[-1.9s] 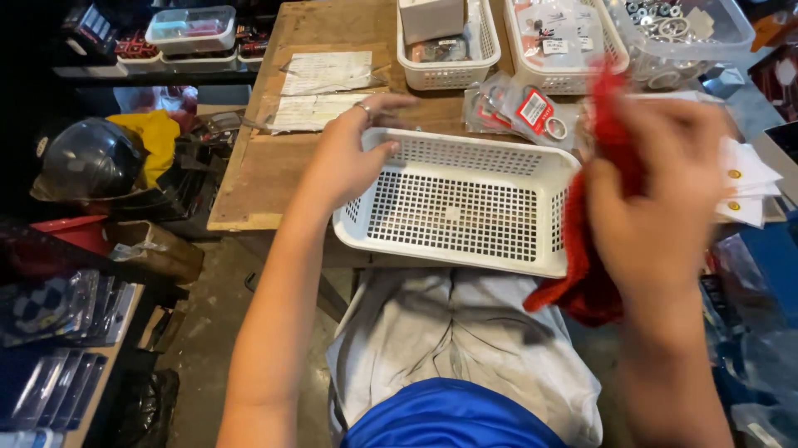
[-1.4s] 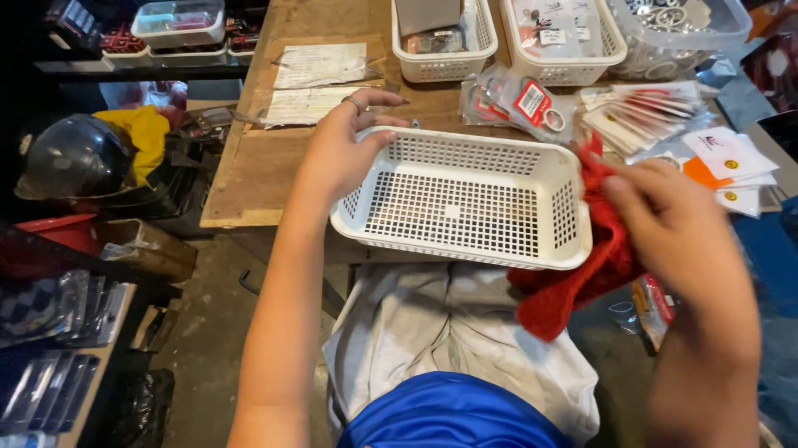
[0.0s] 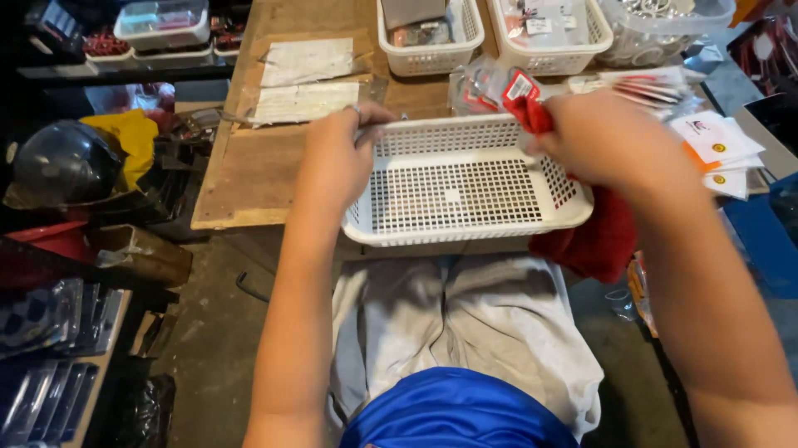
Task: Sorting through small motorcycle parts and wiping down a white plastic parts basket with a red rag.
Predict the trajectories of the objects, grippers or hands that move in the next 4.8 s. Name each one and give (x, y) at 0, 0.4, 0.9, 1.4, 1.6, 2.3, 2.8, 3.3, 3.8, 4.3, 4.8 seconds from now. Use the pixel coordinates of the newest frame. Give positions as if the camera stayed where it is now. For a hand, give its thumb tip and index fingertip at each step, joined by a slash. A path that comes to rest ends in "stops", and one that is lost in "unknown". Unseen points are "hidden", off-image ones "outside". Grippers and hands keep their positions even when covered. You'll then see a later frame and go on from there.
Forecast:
white perforated plastic basket: (459, 183) (463, 180) (460, 181) (445, 186) (432, 172) (428, 164) (430, 161) (429, 166) stops
red rag: (596, 224) (596, 221) (593, 213) (578, 230) (562, 231) (549, 274) (553, 228) (508, 292) (396, 296) (519, 303) (409, 287)
left hand: (377, 133)/(392, 120) (373, 138)/(392, 123) (369, 142)/(389, 124) (410, 157)/(401, 122) (402, 135)/(413, 109) (395, 123)/(401, 121) (396, 125)/(406, 104) (400, 125)/(403, 110) (398, 125)/(402, 105) (399, 129)/(405, 110) (400, 129)/(405, 111)
right hand: (537, 147)/(557, 133) (530, 104)/(546, 109) (544, 110)/(565, 43) (532, 134)/(526, 114) (514, 128)/(512, 113) (540, 182)/(540, 170) (522, 119)/(519, 106) (521, 215)/(536, 187) (400, 234)/(408, 195) (515, 225)/(514, 198) (406, 222)/(416, 189)

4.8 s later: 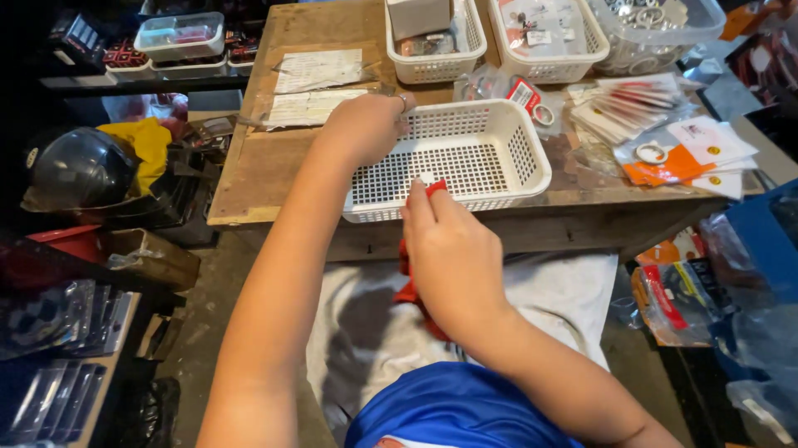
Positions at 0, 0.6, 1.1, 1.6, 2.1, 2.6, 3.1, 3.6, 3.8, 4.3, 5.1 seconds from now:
red rag: (410, 274) (547, 278) (457, 268) (445, 278) (512, 278) (424, 288) (525, 277) (536, 252) (544, 249) (472, 271) (518, 286)
left hand: (403, 127)/(408, 110) (406, 126)/(407, 112) (405, 128)/(407, 113) (405, 126)/(408, 111) (407, 127)/(409, 112) (402, 125)/(407, 104) (400, 122)/(411, 102) (399, 118)/(405, 103) (399, 118)/(405, 103) (398, 116)/(403, 91) (398, 120)/(403, 102)
right hand: (408, 212)/(417, 180) (537, 203)/(533, 179) (466, 214)/(474, 178) (436, 219)/(428, 185) (524, 202)/(523, 183) (422, 212)/(421, 185) (532, 200)/(517, 184) (547, 168)/(527, 157) (557, 169)/(530, 151) (479, 196)/(479, 148) (528, 194)/(514, 146)

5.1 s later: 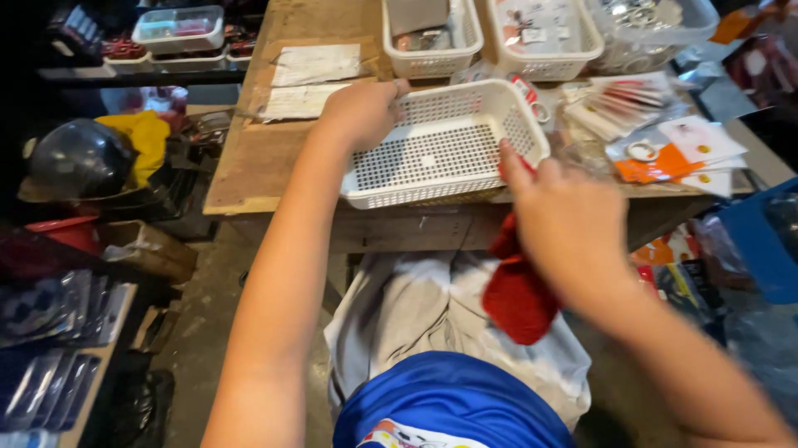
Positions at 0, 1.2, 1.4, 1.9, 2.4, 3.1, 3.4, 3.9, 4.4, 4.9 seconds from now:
red rag: (516, 276) (537, 261) (557, 251) (531, 246) (545, 244) (529, 248) (528, 240) (514, 239) (524, 239) (528, 232)
left hand: (399, 112)/(405, 94) (401, 110)/(405, 96) (401, 111)/(406, 92) (405, 112)/(408, 96) (405, 110)/(410, 91) (429, 98)/(432, 67) (492, 194)/(487, 169) (497, 189)/(481, 177) (495, 178)/(474, 172) (469, 206)/(474, 158)
right hand: (527, 186)/(515, 137) (548, 173)/(525, 134) (557, 177)/(522, 130) (525, 187)/(516, 167) (554, 186)/(539, 164) (527, 186)/(516, 163) (525, 188)/(519, 164) (513, 200)/(508, 173) (520, 182)/(521, 173) (532, 178)/(534, 164)

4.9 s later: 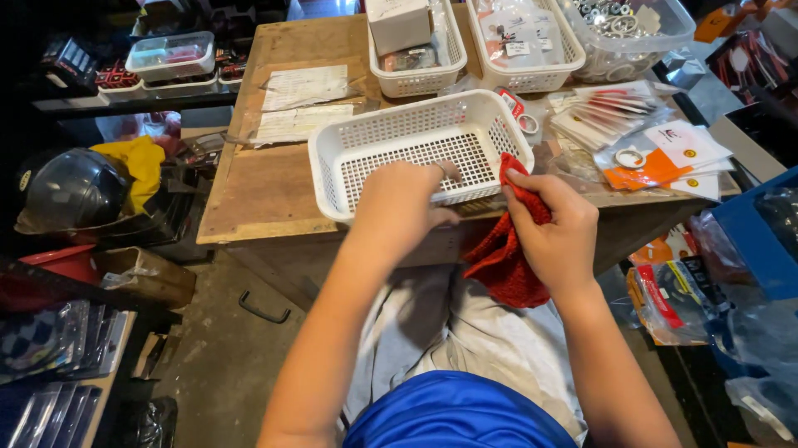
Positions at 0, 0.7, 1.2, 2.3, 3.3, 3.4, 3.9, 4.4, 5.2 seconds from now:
red rag: (506, 246) (502, 248) (502, 252) (490, 252) (501, 261) (507, 255) (506, 259) (511, 256) (516, 265)
left hand: (448, 222)/(450, 175) (464, 181)/(461, 140) (482, 194)/(438, 176) (362, 83)/(355, 147) (436, 217)/(447, 185) (433, 218)/(443, 186) (453, 214)/(452, 181) (446, 212)/(449, 178) (444, 218)/(442, 187)
right hand: (506, 193)/(508, 179) (500, 191)/(502, 182) (507, 189)/(507, 176) (492, 202)/(478, 188) (518, 218)/(502, 180) (527, 213)/(512, 174) (512, 207)/(515, 180) (530, 213)/(525, 180) (543, 207)/(547, 186)

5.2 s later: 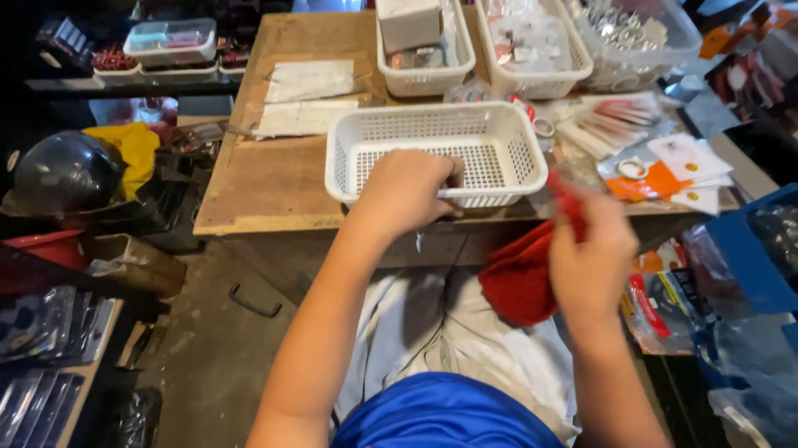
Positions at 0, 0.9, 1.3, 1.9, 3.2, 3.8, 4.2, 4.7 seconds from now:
red rag: (524, 264) (485, 251) (507, 249) (495, 254) (534, 254) (555, 255) (529, 267) (549, 267)
left hand: (453, 214)/(452, 183) (467, 178)/(458, 175) (471, 186)/(463, 168) (472, 183)/(460, 174) (463, 180)/(461, 172) (468, 181)/(463, 169) (463, 185)/(462, 169) (471, 181)/(460, 168)
right hand: (554, 207)/(560, 186) (495, 221)/(483, 195) (523, 194)/(521, 169) (518, 205)/(498, 181) (520, 182)/(511, 170) (536, 184)/(522, 162) (514, 204)/(496, 163) (539, 196)/(513, 156)

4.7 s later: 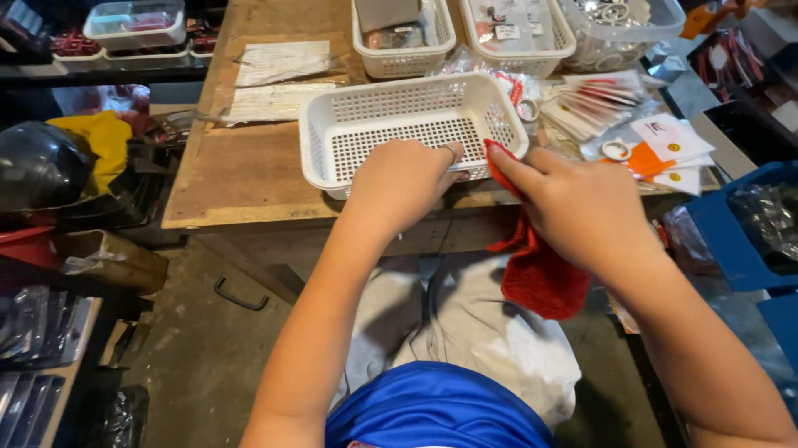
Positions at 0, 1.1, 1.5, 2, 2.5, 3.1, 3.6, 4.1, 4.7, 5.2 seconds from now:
white perforated plastic basket: (413, 134) (413, 136) (420, 137) (419, 139) (417, 139) (420, 137) (421, 139) (428, 163) (442, 219) (409, 177)
red rag: (536, 259) (534, 217) (534, 234) (539, 237) (523, 221) (540, 192) (544, 221) (560, 248) (534, 221) (529, 245)
left hand: (456, 173)/(446, 160) (457, 174)/(449, 163) (462, 181)/(449, 168) (462, 183)/(452, 167) (460, 180)/(457, 167) (460, 175)/(450, 164) (455, 181)/(457, 166) (470, 222)/(445, 203) (381, 167)/(382, 146) (333, 134)/(357, 97)
right hand: (526, 187)/(499, 147) (521, 122)/(527, 117) (550, 178)/(541, 145) (522, 147)/(531, 138) (517, 135)/(518, 116) (502, 79)/(521, 76) (538, 140)/(552, 144) (570, 164)/(575, 148) (500, 201)/(497, 184) (534, 187)/(529, 173)

